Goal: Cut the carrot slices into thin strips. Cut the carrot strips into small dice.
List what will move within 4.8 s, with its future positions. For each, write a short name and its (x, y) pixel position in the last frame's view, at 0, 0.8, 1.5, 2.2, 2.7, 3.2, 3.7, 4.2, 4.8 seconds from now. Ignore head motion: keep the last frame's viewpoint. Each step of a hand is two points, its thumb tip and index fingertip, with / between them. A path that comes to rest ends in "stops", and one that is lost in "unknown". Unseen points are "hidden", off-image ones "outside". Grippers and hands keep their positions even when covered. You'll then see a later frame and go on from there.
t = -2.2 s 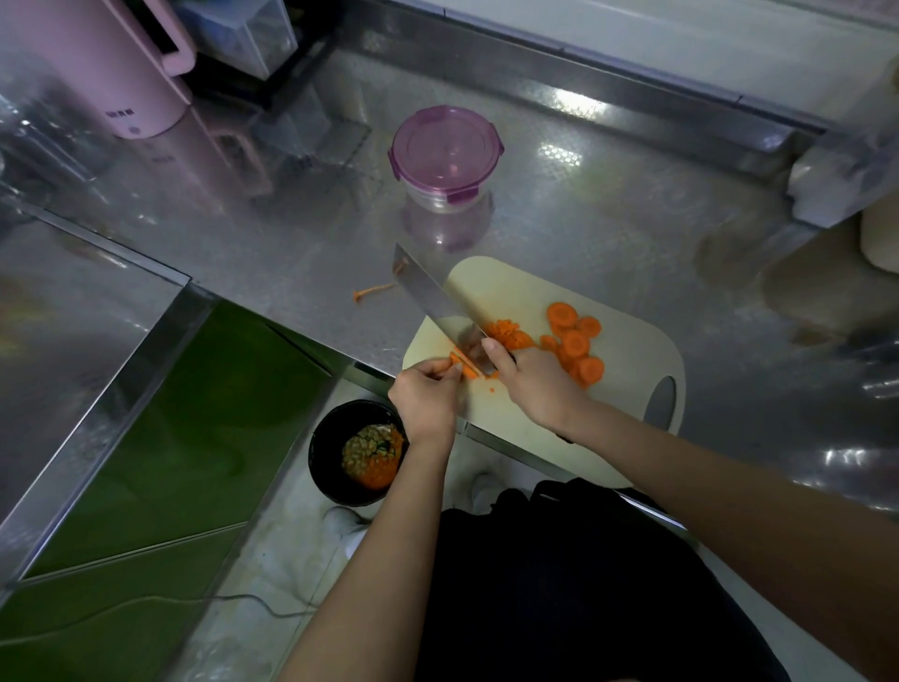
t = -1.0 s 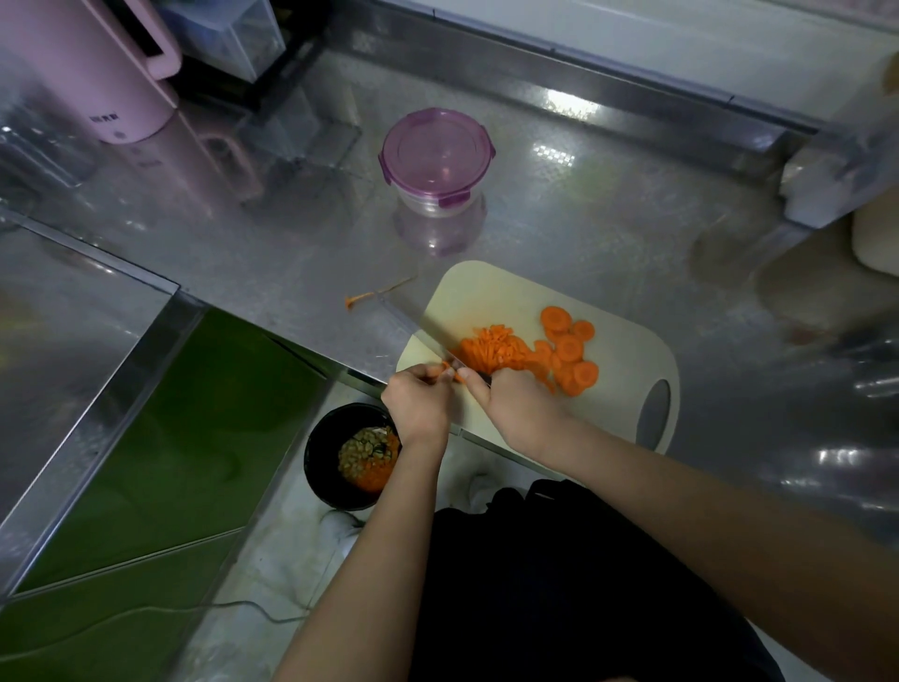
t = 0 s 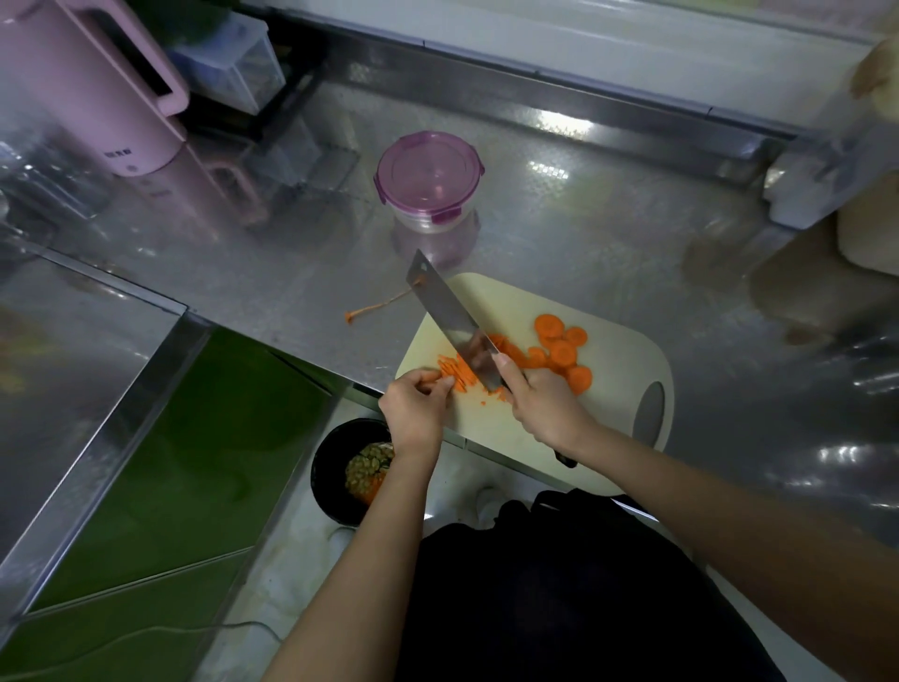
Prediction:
cleaver with black handle: (458, 325) (488, 416) (496, 410) (506, 376) (514, 318) (511, 320) (508, 324) (504, 328) (497, 329)
pile of cut carrot strips and dice: (466, 370) (491, 361) (512, 358) (499, 343) (491, 366) (493, 366) (492, 366) (496, 365) (486, 369)
left hand: (453, 375)/(448, 375) (502, 382)/(495, 345) (530, 354)/(527, 382) (448, 333)/(453, 324) (449, 390)/(477, 348) (464, 383)/(477, 352) (486, 390)/(464, 341) (482, 378)/(473, 361) (459, 379)/(467, 331)
right hand: (496, 352)/(513, 406) (512, 435)/(556, 428) (531, 430)/(558, 410) (533, 404)/(560, 397) (543, 359)/(579, 393) (539, 365)/(577, 400) (540, 368)/(576, 405) (537, 374)/(573, 411) (529, 375)/(565, 412)

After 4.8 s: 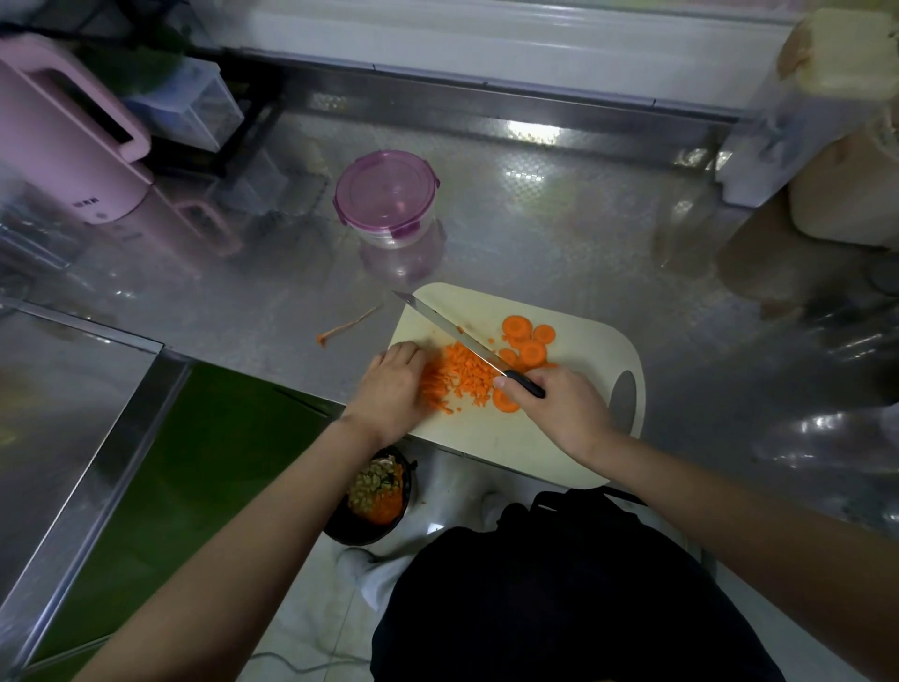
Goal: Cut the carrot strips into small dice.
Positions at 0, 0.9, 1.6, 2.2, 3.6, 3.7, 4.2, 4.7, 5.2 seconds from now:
cleaver with black handle: (459, 336) (463, 336) (465, 340) (458, 337) (449, 335) (449, 333) (443, 344) (439, 354) (444, 341)
left hand: (432, 389)/(435, 341) (461, 396)/(449, 357) (466, 384)/(444, 364) (466, 386)/(447, 355) (458, 400)/(450, 390) (460, 398)/(450, 387) (451, 393)/(450, 389) (449, 395)/(447, 386) (446, 397)/(447, 376)
right hand: (496, 377)/(533, 410) (487, 370)/(510, 407) (491, 375)/(519, 419) (492, 374)/(502, 414) (480, 367)/(483, 386) (483, 366)/(476, 393) (478, 381)/(494, 423) (462, 390)/(477, 409) (468, 369)/(472, 389)

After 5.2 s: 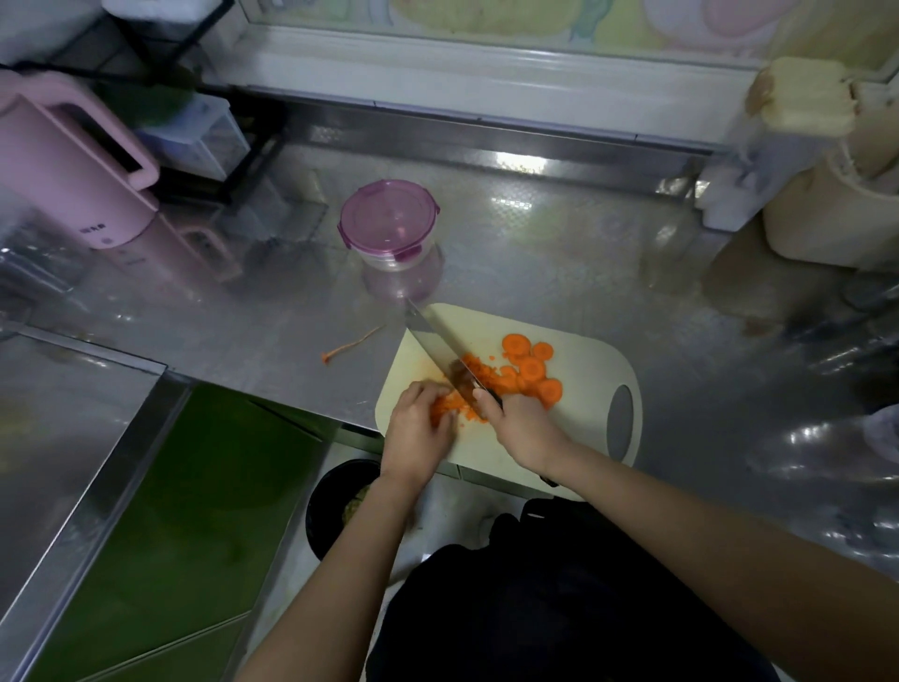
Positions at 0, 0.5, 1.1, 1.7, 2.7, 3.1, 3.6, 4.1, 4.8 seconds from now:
cleaver with black handle: (448, 359) (444, 362) (437, 364) (444, 359) (432, 368) (426, 365) (432, 360) (427, 370) (432, 362)
left hand: (449, 413)/(451, 393) (447, 410)/(446, 407) (446, 409)/(445, 406) (449, 403)/(444, 395) (431, 433)/(428, 386) (433, 432)/(433, 386) (456, 419)/(421, 372) (436, 417)/(419, 376) (425, 424)/(419, 375)
right hand: (472, 385)/(475, 405) (471, 388)/(477, 417) (466, 396)/(484, 434) (474, 389)/(476, 408) (463, 401)/(481, 428) (459, 393)/(479, 426) (466, 386)/(473, 413) (457, 406)/(471, 425) (463, 393)/(470, 415)

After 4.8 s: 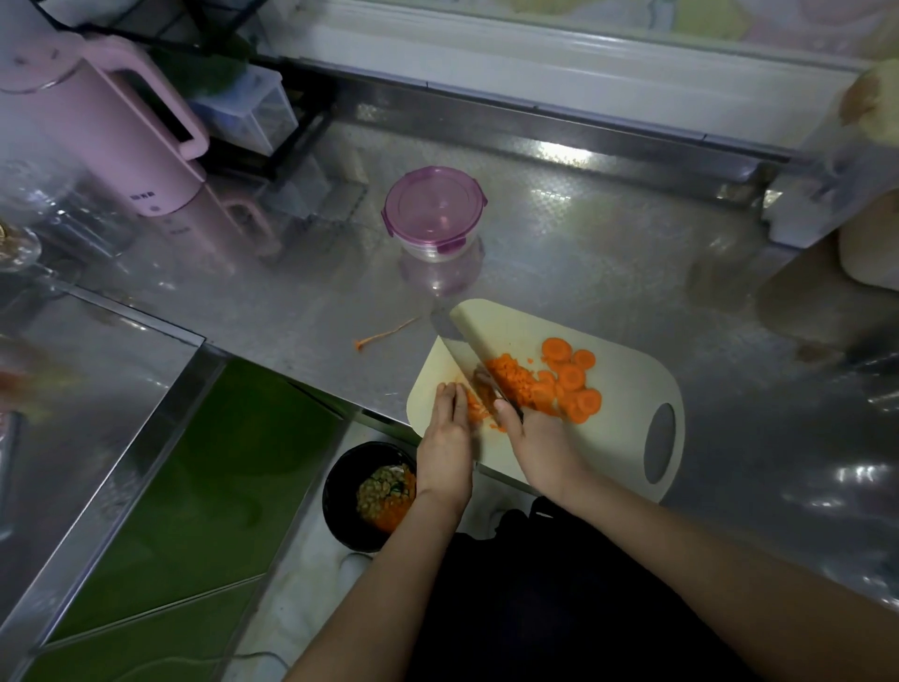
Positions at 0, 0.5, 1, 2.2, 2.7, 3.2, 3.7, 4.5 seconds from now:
left hand: (454, 421)/(452, 371) (491, 417)/(458, 376) (468, 430)/(461, 406) (482, 413)/(454, 374) (479, 420)/(459, 409) (479, 427)/(465, 417) (480, 421)/(454, 368) (459, 449)/(452, 407)
right hand: (496, 395)/(500, 417) (508, 390)/(510, 418) (502, 401)/(512, 431) (509, 384)/(504, 406) (502, 400)/(515, 436) (490, 395)/(508, 422) (513, 383)/(512, 413) (498, 401)/(519, 447)

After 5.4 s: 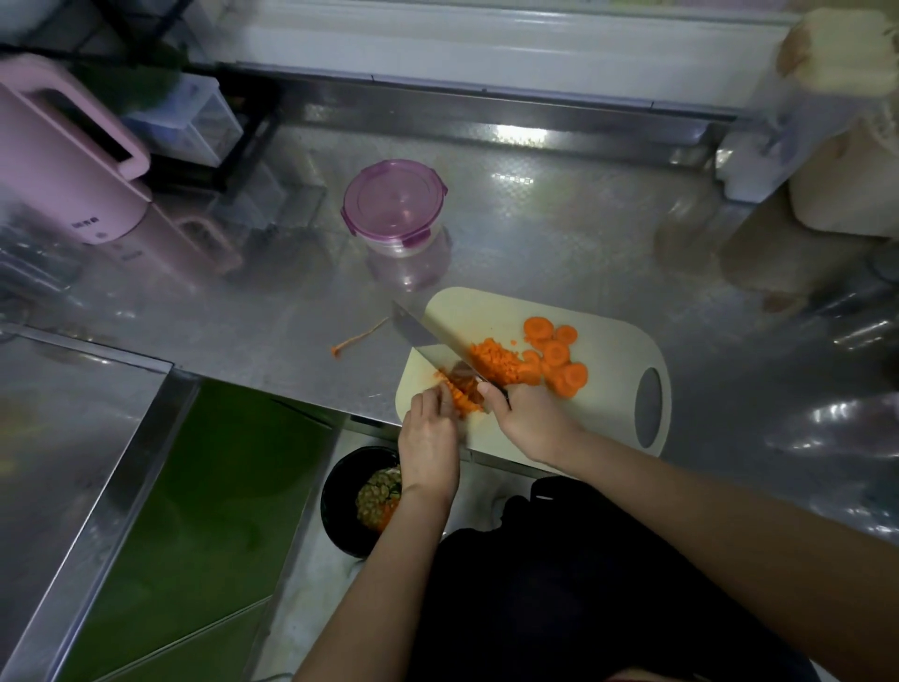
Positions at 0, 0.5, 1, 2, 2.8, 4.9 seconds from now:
cleaver with black handle: (440, 352) (447, 343) (438, 361) (435, 362) (435, 362) (420, 362)
left hand: (435, 425)/(435, 401) (456, 411)/(438, 388) (448, 408)/(448, 404) (440, 412)/(447, 416) stops
right hand: (480, 379)/(495, 417) (485, 371)/(491, 405) (480, 380)/(506, 423) (470, 390)/(496, 415) (476, 387)/(493, 414) (459, 389)/(486, 423)

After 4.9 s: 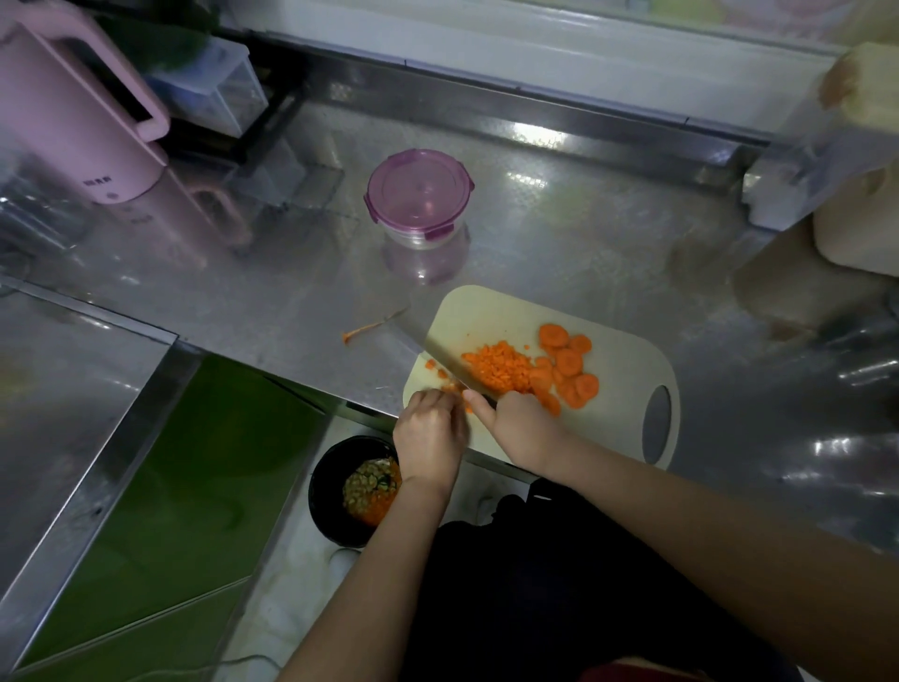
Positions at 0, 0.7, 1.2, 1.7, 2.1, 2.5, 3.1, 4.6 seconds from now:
cleaver with black handle: (434, 359) (456, 355) (454, 364) (450, 364) (445, 355) (461, 351) (471, 348) (444, 364)
left hand: (454, 411)/(457, 416) (468, 410)/(466, 403) (465, 405)/(462, 406) (461, 430)/(463, 423) (460, 415)/(460, 414) (469, 404)/(468, 397) (444, 395)/(447, 378) (454, 405)/(456, 405)
right hand: (471, 390)/(494, 427) (494, 378)/(522, 424) (493, 389)/(522, 444) (483, 395)/(505, 426) (483, 387)/(511, 429) (495, 379)/(519, 435) (505, 380)/(528, 436) (480, 402)/(492, 433)

